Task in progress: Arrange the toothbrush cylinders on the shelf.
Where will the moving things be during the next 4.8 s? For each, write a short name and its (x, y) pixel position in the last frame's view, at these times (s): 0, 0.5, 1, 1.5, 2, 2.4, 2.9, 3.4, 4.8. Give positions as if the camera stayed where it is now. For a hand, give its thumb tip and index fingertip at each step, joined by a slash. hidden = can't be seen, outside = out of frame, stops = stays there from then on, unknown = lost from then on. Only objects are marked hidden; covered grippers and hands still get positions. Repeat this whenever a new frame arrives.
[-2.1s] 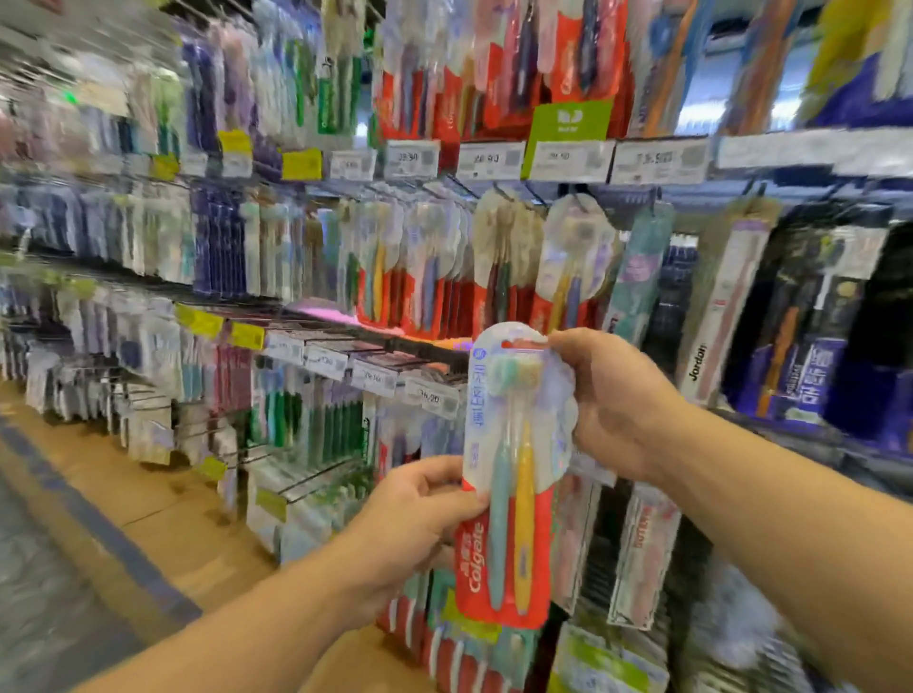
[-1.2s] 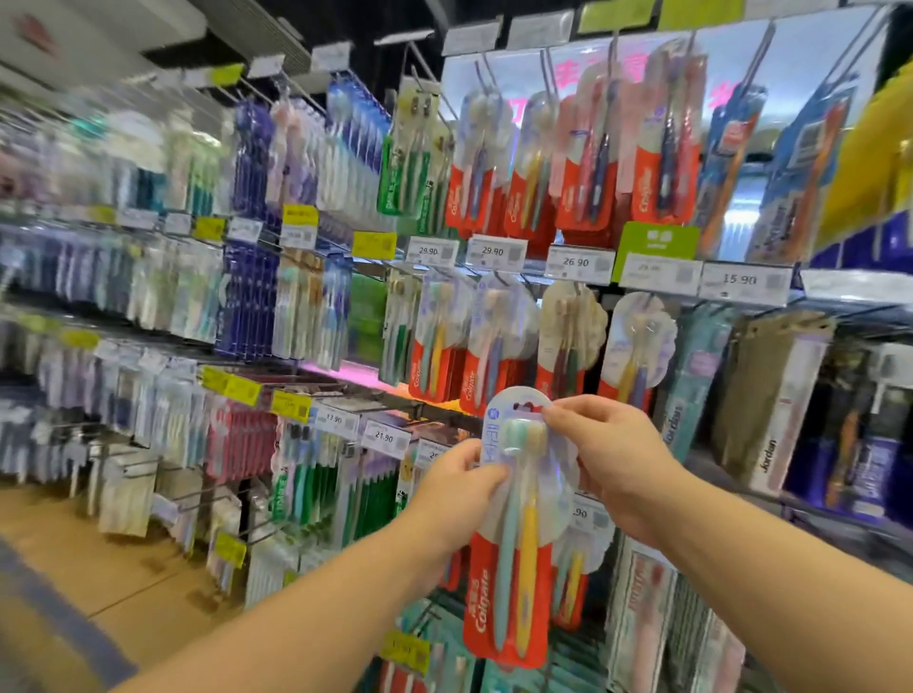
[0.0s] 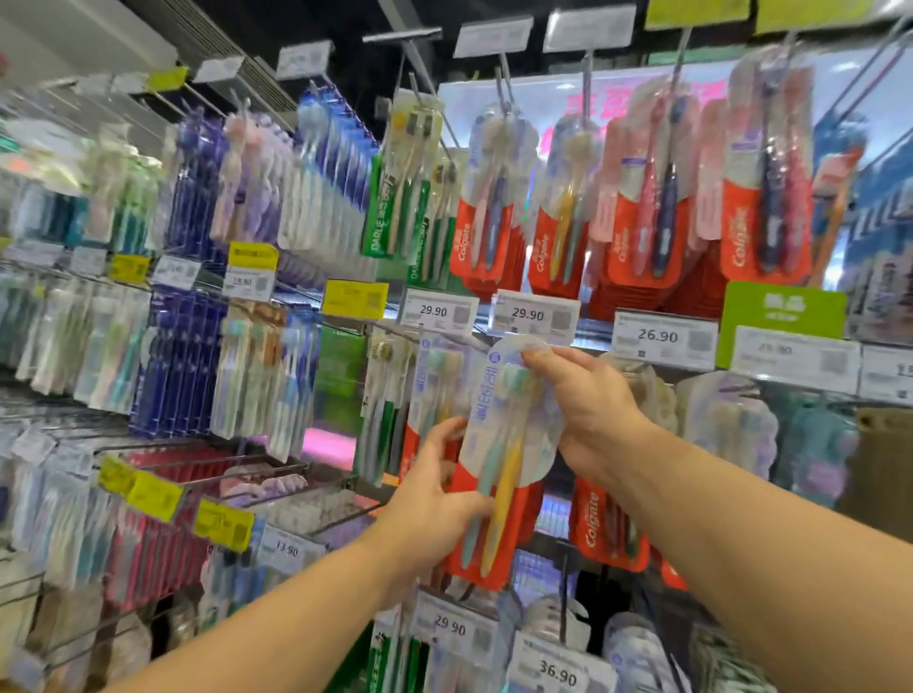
Colgate toothbrush twin pack: (502, 464) (497, 466) (508, 443) (509, 444) (523, 453) (523, 453) hidden hidden hidden
left hand: (492, 502)/(482, 425) (491, 511)/(482, 434) (498, 478)/(468, 400) (496, 469)/(476, 413) (501, 490)/(484, 486) (660, 625)/(655, 625) outside unknown
right hand: (516, 355)/(513, 353) (518, 370)/(524, 363) (531, 345)/(544, 337) (527, 341)/(537, 362) (566, 470)/(583, 479) (752, 690)/(756, 685) outside unknown

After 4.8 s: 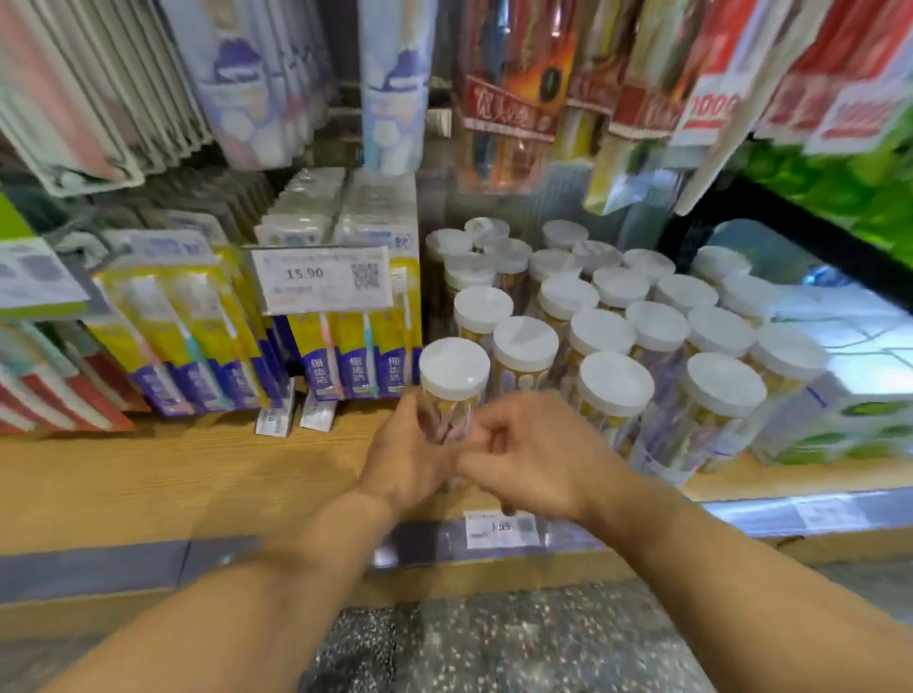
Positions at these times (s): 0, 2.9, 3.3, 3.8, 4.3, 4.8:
clear toothbrush cylinder with white lid: (451, 407) (469, 412) stops
clear toothbrush cylinder with white lid: (466, 279) (466, 279) (466, 279) (463, 277) (446, 284) (441, 279)
clear toothbrush cylinder with white lid: (447, 247) hidden hidden (456, 226) stops
left hand: (469, 459)/(442, 417) (487, 464)/(461, 426) (486, 467)/(466, 423) (486, 472)/(472, 416) (482, 472)/(464, 428) (478, 476)/(457, 432)

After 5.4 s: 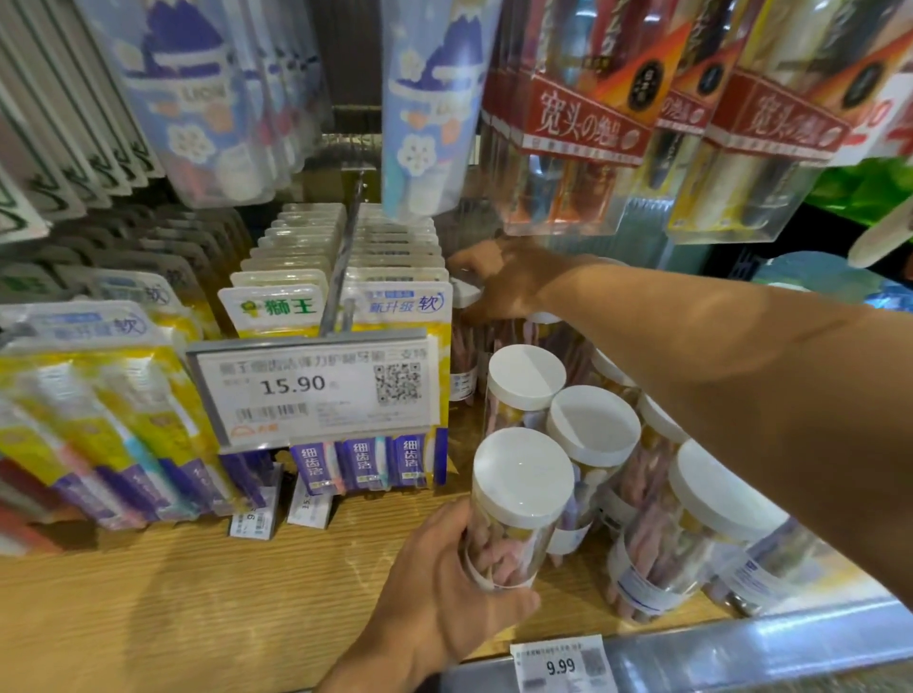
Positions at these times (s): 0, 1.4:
clear toothbrush cylinder with white lid: (512, 517) (500, 501)
left hand: (530, 608)/(486, 551) (531, 578)/(485, 519)

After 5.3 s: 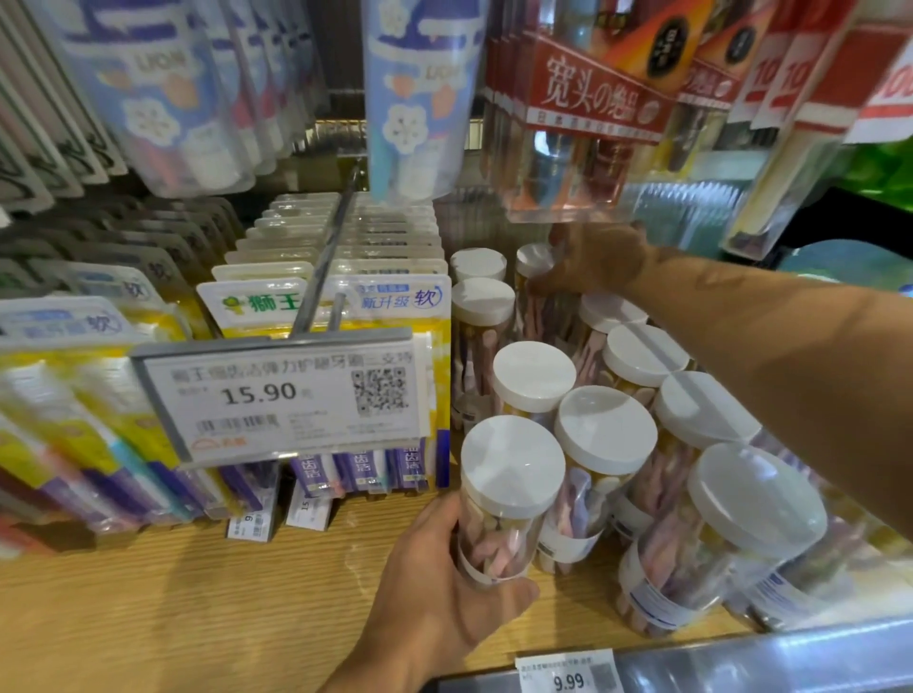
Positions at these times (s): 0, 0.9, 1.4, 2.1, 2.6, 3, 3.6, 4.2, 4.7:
clear toothbrush cylinder with white lid: (502, 509) (499, 530) (510, 484) (483, 418) (483, 408) (483, 360) stops
clear toothbrush cylinder with white lid: (589, 474) (589, 474) (589, 474) (585, 475) (555, 418) (548, 401) (560, 348) stops
clear toothbrush cylinder with white lid: (529, 391) (534, 366) (538, 332) (545, 303) stops
clear toothbrush cylinder with white lid: (538, 286) (542, 263) stops
clear toothbrush cylinder with white lid: (709, 546) (709, 546) (709, 546) (709, 546) (709, 546) (709, 546) (710, 523) (487, 481) (489, 466)
clear toothbrush cylinder with white lid: (678, 440) (678, 440) (678, 440) (678, 440) (678, 440) (678, 440) (678, 440) (693, 495) (583, 485)
left hand: (531, 605)/(506, 537) (534, 606)/(493, 544) (536, 551)/(498, 500) (509, 462)/(452, 450) (495, 453)/(446, 437) (517, 494)/(480, 493) (784, 600)/(691, 514) (546, 510)/(468, 460) (530, 502)/(466, 461)
right hand: (522, 287)/(544, 265) (527, 390)/(541, 331) (532, 327)/(537, 284) (591, 475)/(556, 385) (566, 408)/(550, 339) (560, 357)/(556, 298) (752, 398)/(707, 382) (678, 453)/(702, 390) (572, 458)/(594, 392)

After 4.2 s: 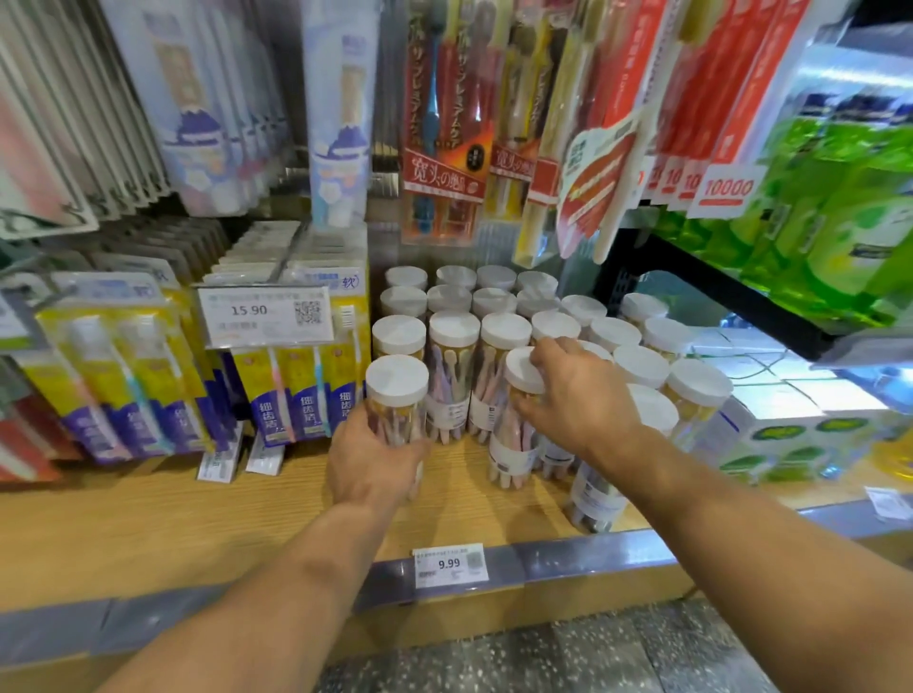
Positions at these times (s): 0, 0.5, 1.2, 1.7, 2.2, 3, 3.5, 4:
clear toothbrush cylinder with white lid: (519, 417) (454, 415) (465, 388) stops
clear toothbrush cylinder with white lid: (613, 464) (613, 464) (599, 458) (519, 423) (520, 410) (516, 430) stops
left hand: (434, 438)/(384, 408) (426, 435)/(383, 410) (493, 494)/(471, 507) (527, 490)/(527, 445) (549, 483)/(537, 434) (570, 378)/(555, 373) (606, 393)/(596, 329) (607, 401)/(588, 349)
right hand: (515, 394)/(534, 356) (446, 395)/(465, 355) (583, 438)/(619, 383) (521, 422)/(524, 363) (560, 352)/(566, 338) (562, 292)/(562, 297) (572, 290)/(568, 282) (520, 284)/(532, 291)

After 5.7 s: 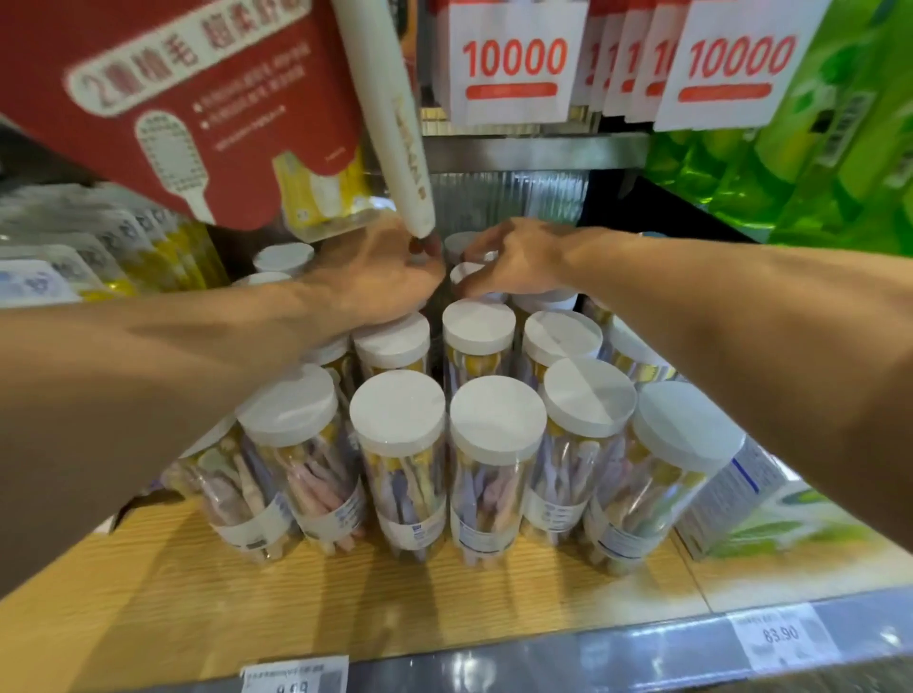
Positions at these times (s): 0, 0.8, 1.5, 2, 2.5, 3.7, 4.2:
clear toothbrush cylinder with white lid: (544, 304) (550, 288) (526, 267) (529, 248) stops
clear toothbrush cylinder with white lid: (618, 295) (618, 295) (618, 295) (622, 292) (548, 283) (535, 283) (535, 283)
left hand: (438, 263)/(434, 260) (500, 307)/(490, 272) (504, 304)/(490, 269) (543, 308)/(557, 294) (641, 454)/(607, 393) (565, 468)/(565, 357) (533, 499)/(518, 381)
right hand: (449, 292)/(459, 263) (538, 294)/(548, 276) (544, 251)/(540, 248) (612, 321)/(605, 278) (554, 303)/(538, 261) (569, 339)/(562, 300) (530, 335)/(561, 322)

